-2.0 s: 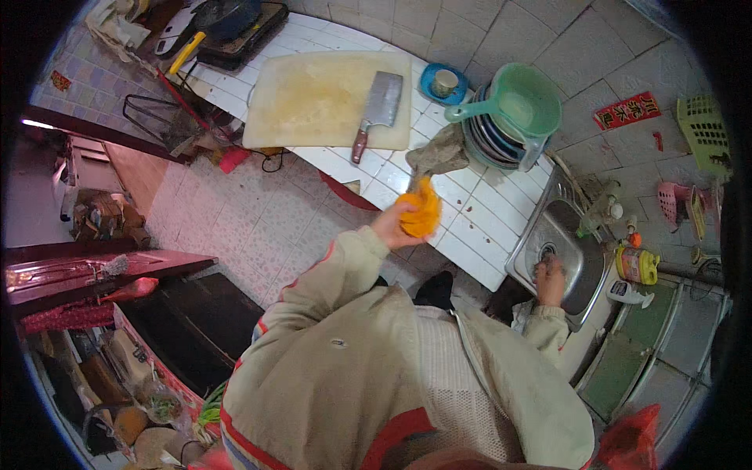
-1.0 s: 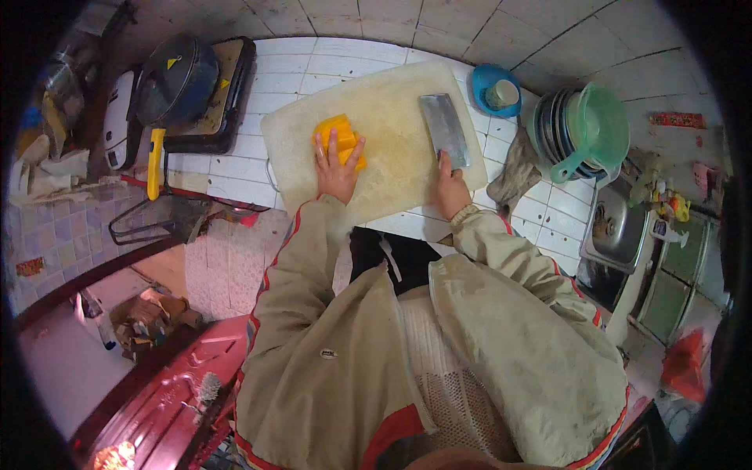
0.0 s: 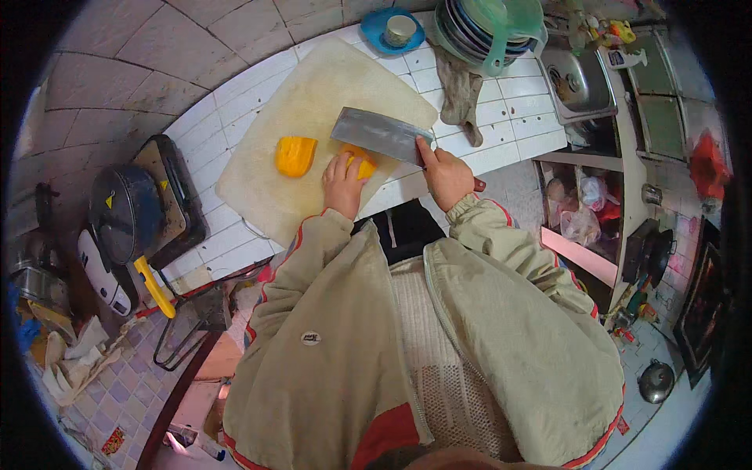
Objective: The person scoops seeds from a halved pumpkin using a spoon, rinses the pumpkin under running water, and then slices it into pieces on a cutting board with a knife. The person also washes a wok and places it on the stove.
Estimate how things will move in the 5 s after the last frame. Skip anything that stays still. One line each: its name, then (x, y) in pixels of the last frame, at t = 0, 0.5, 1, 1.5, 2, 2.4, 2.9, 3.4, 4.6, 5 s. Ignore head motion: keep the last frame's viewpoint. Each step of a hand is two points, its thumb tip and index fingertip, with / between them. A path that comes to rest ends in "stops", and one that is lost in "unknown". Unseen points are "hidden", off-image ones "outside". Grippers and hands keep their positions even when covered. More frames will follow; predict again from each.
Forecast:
cleaver with wooden handle: (394, 140) (462, 143) (549, 117) (573, 86) (563, 75) (561, 72) (564, 76) (564, 74) (590, 91) (537, 142)
brown scrubbing rag: (572, 82) (572, 82) (572, 82) (572, 82) (572, 82) (556, 76) (552, 74) hidden (564, 84) (564, 84)
left hand: (366, 180)/(359, 159) (437, 184)/(441, 180) (531, 124)/(531, 127) (560, 99)/(558, 95) (552, 88)/(549, 89) (551, 87)/(547, 82) (554, 104)/(549, 89) (546, 97)/(550, 85) (571, 155)/(569, 141) (355, 197)/(342, 180)
right hand: (431, 168)/(420, 139) (473, 191)/(484, 159) (596, 148)/(592, 143) (582, 24)/(587, 23) (577, 64)/(577, 56) (558, 83)/(556, 75) (556, 72)/(552, 64) (551, 80)/(547, 73) (584, 110)/(582, 108) (553, 159)/(552, 155)

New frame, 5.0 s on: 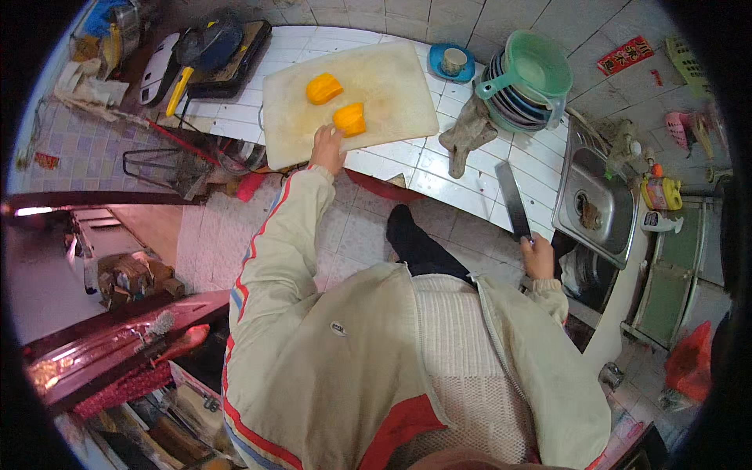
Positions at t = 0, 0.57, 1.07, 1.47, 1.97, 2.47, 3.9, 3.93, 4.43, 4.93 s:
cleaver with wooden handle: (515, 206) (391, 121) (375, 121) (373, 123) (376, 123) (375, 127) (373, 126) stops
peeled pumpkin half: (349, 119) (363, 111) (366, 113) (365, 114) (364, 115) (360, 120) (364, 118) stops
left hand: (341, 152)/(341, 130) (368, 137)/(358, 110) (363, 137)/(366, 116) (363, 140)/(364, 118) (363, 139)/(364, 116) (373, 113)/(378, 110) (363, 138)/(365, 121) (362, 137)/(365, 120) (363, 139)/(361, 121) (362, 140)/(360, 124)
right hand: (524, 238)/(527, 238) (408, 149)/(411, 143) (394, 146)/(398, 147) (395, 148)/(399, 149) (393, 150)/(396, 150) (394, 149)/(396, 151) (401, 151)/(403, 151) (400, 152)/(403, 152) (391, 151)/(393, 152) (394, 151)/(396, 152)

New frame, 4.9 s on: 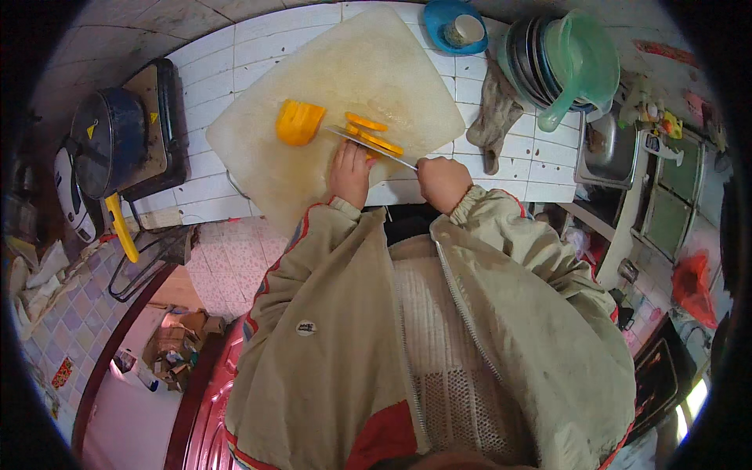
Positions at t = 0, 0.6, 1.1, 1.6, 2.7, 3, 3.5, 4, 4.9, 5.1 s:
cleaver with wooden handle: (380, 149) (367, 135) (369, 149) (369, 123) (367, 143) (361, 129) (359, 138) (357, 139) (380, 90) (409, 87)
peeled pumpkin half: (368, 137) (365, 139) (369, 141) (371, 126) (372, 121) (371, 121) (373, 122) (370, 122) (369, 125) (375, 120)
left hand: (373, 162)/(364, 145) (376, 162)/(366, 145) (373, 163)/(364, 147) (375, 156)/(366, 142) (365, 159)/(360, 144) (366, 157)/(360, 145) (364, 157)/(359, 145) (360, 155)/(354, 147) (360, 150)/(349, 117) (360, 155)/(389, 104)
right hand: (427, 178)/(427, 176) (408, 159)/(410, 157) (418, 181)/(420, 179) (408, 158)/(413, 158) (409, 178)/(414, 172) (398, 159)/(404, 158) (400, 171)/(405, 168) (391, 168)/(405, 169) (405, 131)/(418, 133) (426, 130)/(439, 136)

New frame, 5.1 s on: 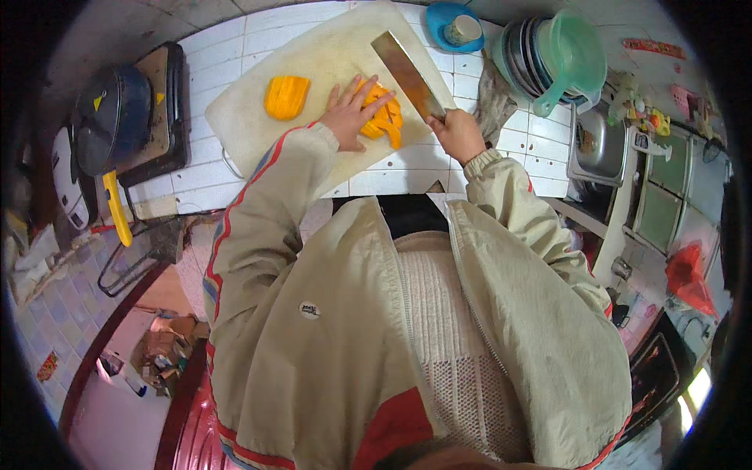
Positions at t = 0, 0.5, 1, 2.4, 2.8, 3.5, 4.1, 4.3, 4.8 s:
cleaver with wooden handle: (411, 80) (416, 111) (383, 104) (365, 114) (374, 106) (379, 111) (372, 117) (367, 120) (369, 88)
peeled pumpkin half: (377, 112) (358, 108) (358, 114) (357, 108) (360, 109) (359, 107) (360, 110) (364, 112) (373, 90)
left hand: (361, 146)/(392, 96) (369, 124)/(362, 94) (367, 128)/(349, 94) (366, 138)/(334, 111) (367, 136)/(337, 111) (363, 131)/(358, 117) (362, 133)/(356, 123) (362, 136)/(357, 128) (382, 121)/(360, 94)
right hand: (427, 120)/(439, 127) (424, 145)/(432, 152) (401, 138)/(411, 144) (396, 146)/(405, 148) (402, 141)/(411, 139) (407, 141)/(417, 142) (404, 146)/(412, 146) (398, 150)/(405, 146) (395, 114)/(405, 114)

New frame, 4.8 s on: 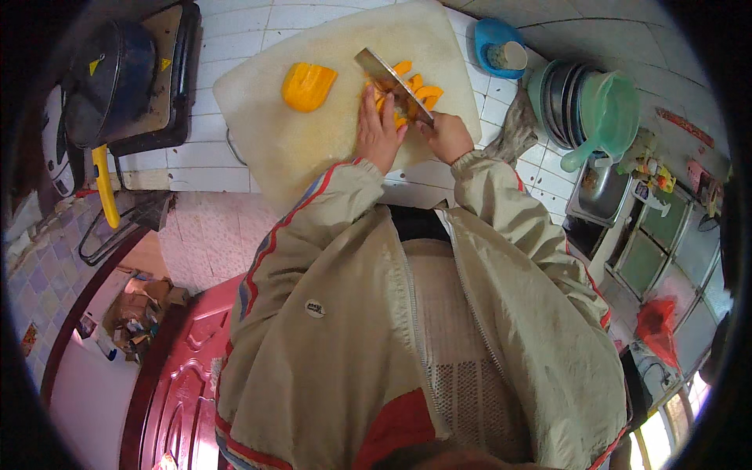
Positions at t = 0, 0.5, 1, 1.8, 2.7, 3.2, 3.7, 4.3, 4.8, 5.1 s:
cleaver with wooden handle: (397, 90) (388, 129) (369, 132) (362, 132) (369, 133) (364, 115) (379, 123) (370, 153) (360, 140) (364, 144)
peeled pumpkin half: (308, 87) (311, 87) (350, 132) (347, 122) (350, 130) (348, 122) (355, 139) stops
left hand: (404, 128)/(389, 97) (316, 98)/(294, 77) (355, 156)/(345, 128) (341, 143)/(318, 123) (350, 144)/(331, 125) (363, 136)/(329, 114) (351, 160)/(352, 143) (352, 149)/(350, 143) stops
right hand: (418, 125)/(428, 126) (413, 160)/(419, 161) (411, 161)/(417, 160) (391, 172)/(401, 173) (388, 178)/(396, 177) (377, 158)/(385, 158) (399, 159)/(404, 156) (404, 190)/(408, 184) (390, 173)/(392, 167) (395, 181)/(401, 177)

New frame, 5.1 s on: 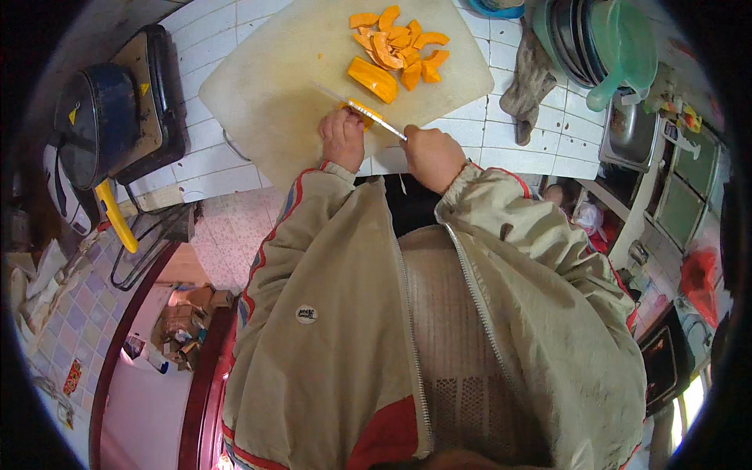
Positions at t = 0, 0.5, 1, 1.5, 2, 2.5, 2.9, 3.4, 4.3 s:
cleaver with wooden handle: (367, 115) (352, 94) (350, 111) (347, 112) (345, 91) (330, 95) (340, 109) (333, 105) (394, 30)
peeled pumpkin half: (358, 114) (354, 119) (356, 117) (353, 110) (345, 118) (346, 125) (347, 130) (362, 89) (372, 57)
left hand: (360, 126)/(356, 118) (355, 132)/(355, 117) (355, 129)/(353, 116) (349, 131)/(347, 118) (348, 129)/(344, 121) (346, 131)/(343, 123) (345, 132)/(343, 124) (341, 133)/(340, 126) (383, 74)/(355, 69)
right hand: (408, 149)/(414, 143) (386, 127)/(396, 124) (394, 149)/(396, 138) (391, 146)/(398, 143) (378, 133)/(390, 130) (365, 132)/(373, 127) (374, 148)/(386, 146) (368, 142)/(381, 138) (415, 80)/(423, 82)

